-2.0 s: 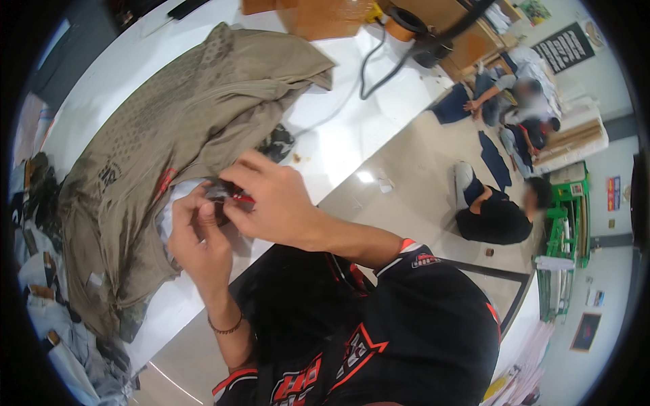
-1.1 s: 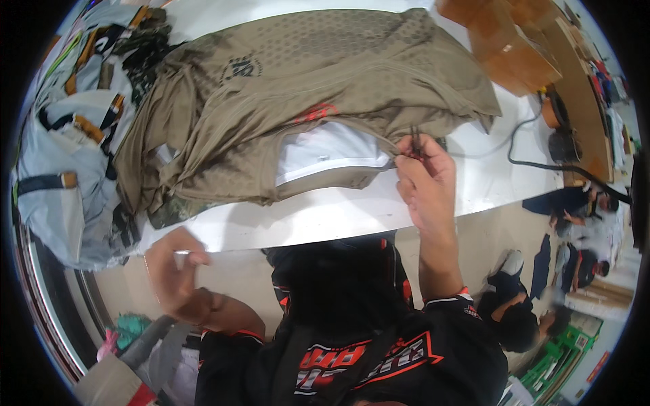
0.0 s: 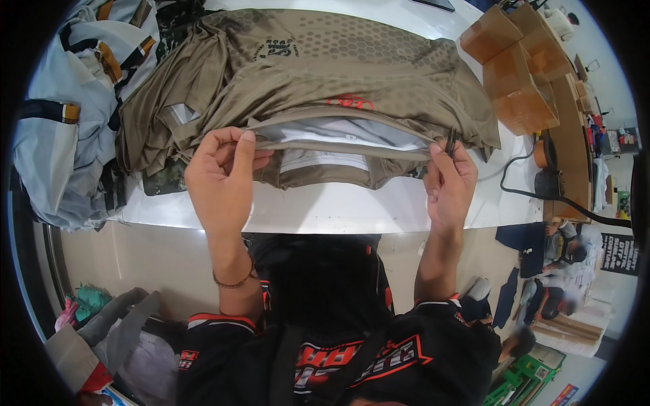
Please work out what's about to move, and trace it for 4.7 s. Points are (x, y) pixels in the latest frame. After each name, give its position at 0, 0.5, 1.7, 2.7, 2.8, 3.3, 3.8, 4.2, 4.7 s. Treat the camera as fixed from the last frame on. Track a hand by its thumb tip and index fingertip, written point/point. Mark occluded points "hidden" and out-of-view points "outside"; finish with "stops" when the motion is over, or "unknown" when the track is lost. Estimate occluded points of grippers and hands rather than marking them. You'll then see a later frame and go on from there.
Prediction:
red-handled thread snips: (451, 145) (448, 145) (430, 156) (414, 147) (410, 147) (415, 145) (413, 142) (403, 140) (423, 139)
olive hexagon-pattern jersey: (320, 81) (325, 83) (333, 84) (334, 82) (332, 81) (329, 81) stops
left hand: (248, 132)/(247, 133) (265, 136)/(255, 131) (378, 154)/(377, 154) (373, 161)/(371, 158) (372, 160)/(372, 158) (337, 213)/(333, 205) (297, 148)/(308, 129) (284, 131)/(286, 121) (119, 186)/(108, 164)
right hand: (434, 147)/(435, 150) (434, 149)/(436, 141) (414, 153)/(414, 139) (397, 146)/(409, 136) (396, 149)/(410, 140) (397, 143)/(414, 140) (386, 142)/(400, 127) (383, 141)/(394, 130) (395, 134)/(408, 126)

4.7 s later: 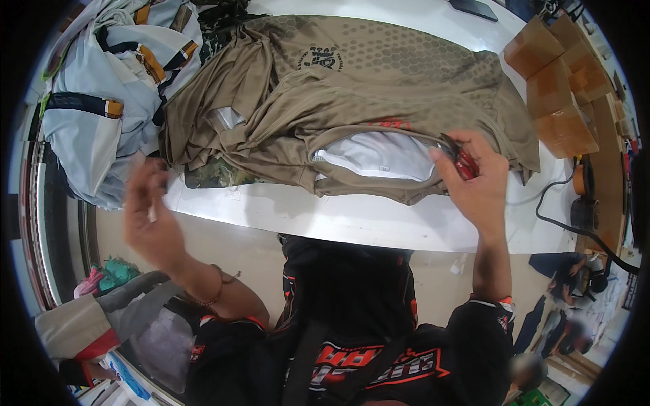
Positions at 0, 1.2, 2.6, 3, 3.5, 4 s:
red-handled thread snips: (460, 158) (488, 135) (351, 170) (354, 171) (360, 163) (350, 157)
olive hexagon-pattern jersey: (366, 93) (368, 82) (345, 102) (341, 101) (340, 100) (324, 91)
left hand: (160, 178)/(151, 158) (304, 112)/(302, 107) (321, 154)/(316, 155) (308, 157)/(301, 160) (261, 181)/(259, 185) (329, 186)/(310, 183)
right hand: (433, 151)/(446, 143) (483, 128)/(473, 131) (343, 179)/(356, 170) (341, 178)/(355, 172) (343, 173)/(353, 163) (330, 168)/(339, 157)

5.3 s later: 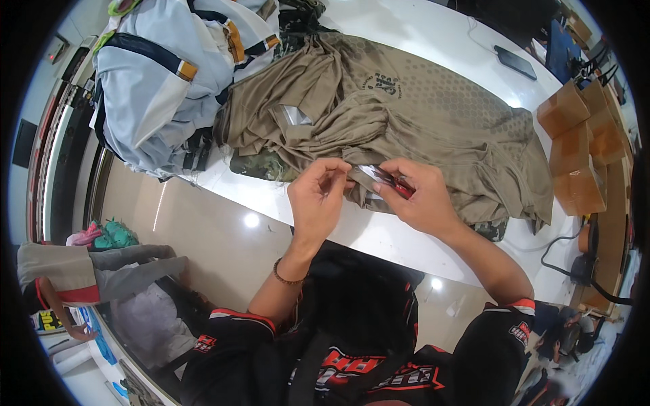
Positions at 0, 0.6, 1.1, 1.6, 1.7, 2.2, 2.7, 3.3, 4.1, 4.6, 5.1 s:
red-handled thread snips: (394, 183) (395, 175) (374, 176) (373, 175) (370, 174) (494, 174) (443, 212) (479, 210) (481, 215) (467, 234) (448, 242)
olive hexagon-pattern jersey: (391, 127) (389, 123) (391, 123) (391, 122) (390, 122) (414, 129) (409, 128) (410, 129) (415, 128) (418, 130) (426, 131)
left hand: (344, 170)/(341, 163) (353, 170)/(350, 166) (349, 161)/(343, 160) (350, 164)/(346, 164) (350, 165)/(346, 164) (225, 165)/(219, 162) (412, 218)/(422, 204) (416, 219)/(421, 217) (453, 197)/(448, 197) (444, 207)/(438, 213) (440, 215)/(436, 216)
right hand: (379, 187)/(381, 173) (379, 176)/(380, 170) (370, 184)/(383, 180) (370, 179)/(384, 182) (370, 180)/(382, 183) (463, 175)/(471, 175) (435, 218)/(449, 211) (470, 209)/(471, 202) (461, 207)/(465, 200) (454, 217)/(461, 214) (459, 227)/(436, 244)

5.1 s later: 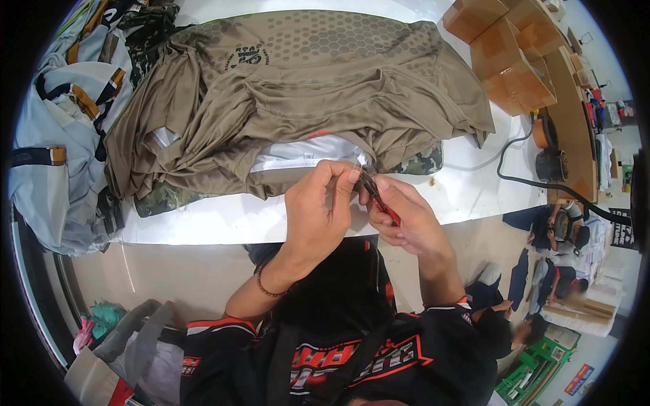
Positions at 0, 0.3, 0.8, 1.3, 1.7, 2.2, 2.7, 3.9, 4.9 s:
red-handled thread snips: (378, 198) (370, 179) (408, 151) (398, 104) (409, 84) (379, 89) (344, 140) (296, 157) (269, 175)
olive hexagon-pattern jersey: (300, 89) (298, 90) (284, 90) (294, 79) (287, 73) (277, 58) (273, 75) stops
olive hexagon-pattern jersey: hidden hidden hidden (312, 180) (312, 180) (312, 180) (287, 138) (284, 136) (287, 133)
left hand: (355, 173)/(354, 175) (354, 174)/(352, 174) (268, 248)/(276, 220) (238, 145)/(233, 149) (227, 114)/(227, 124) (253, 133)/(252, 124) (251, 176)/(244, 171) (268, 186)/(255, 179) (251, 178)/(248, 177)
right hand: (383, 177)/(365, 204) (380, 174)/(366, 199) (367, 154)/(378, 142) (385, 109)/(386, 123) (398, 83)/(395, 102) (363, 88)/(355, 78) (317, 143)/(312, 138) (274, 169)/(278, 162) (280, 186)/(294, 175)

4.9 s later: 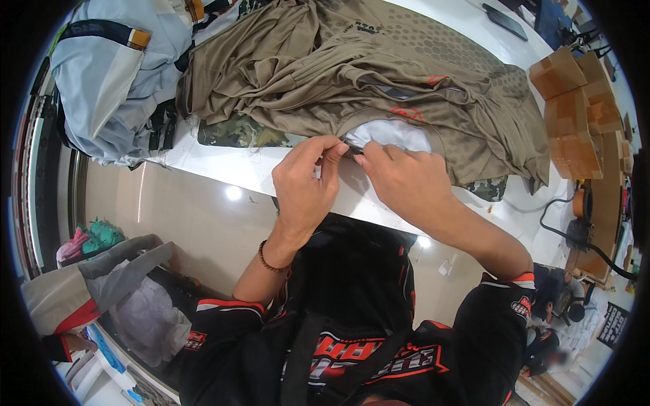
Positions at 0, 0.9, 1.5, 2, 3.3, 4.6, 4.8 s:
red-handled thread snips: (355, 149) (408, 147) (390, 159) (359, 156) (353, 155) (358, 162) (389, 160)
left hand: (341, 145)/(337, 143) (353, 146)/(355, 131) (340, 152)/(338, 150) (342, 162)/(337, 160) (337, 168)/(336, 166) (316, 246)/(320, 247) (265, 175)/(262, 165)
right hand: (363, 163)/(379, 159) (390, 155)/(397, 142) (376, 166)/(387, 151) (368, 168)/(382, 161) (360, 168)/(376, 166) (360, 174)/(378, 167) (381, 168)/(400, 157)

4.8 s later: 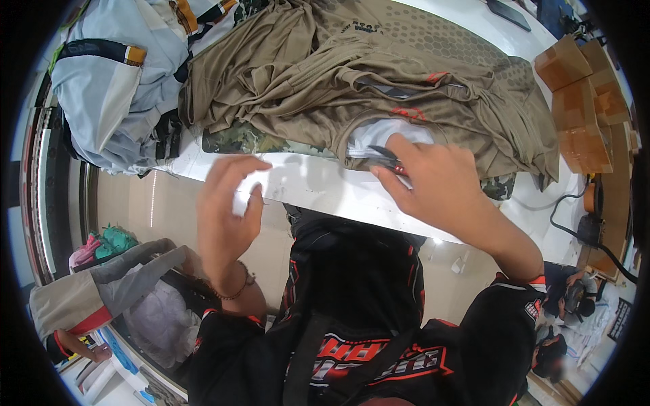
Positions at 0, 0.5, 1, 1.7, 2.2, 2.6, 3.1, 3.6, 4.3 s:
red-handled thread snips: (391, 161) (404, 162) (398, 153) (365, 127) (401, 95) (459, 158) (490, 171) (491, 170) (494, 146)
olive hexagon-pattern jersey: (388, 119) (387, 114) (385, 113) (382, 107) (380, 111) (394, 116) (394, 116) (398, 115) (396, 106)
left hand: (266, 182)/(263, 172) (331, 121)/(329, 129) (314, 125)/(313, 117) (336, 137)/(324, 119) (340, 140)/(326, 120) (345, 142)/(333, 122) (374, 158)/(385, 140) (429, 186)/(438, 174) (432, 162)/(441, 130)
right hand: (383, 170)/(402, 157) (390, 171)/(387, 142) (382, 165)/(390, 149) (364, 141)/(381, 131) (398, 108)/(406, 111) (436, 166)/(464, 165) (469, 170)/(466, 175) (484, 163)/(481, 159) (484, 147)/(479, 133)

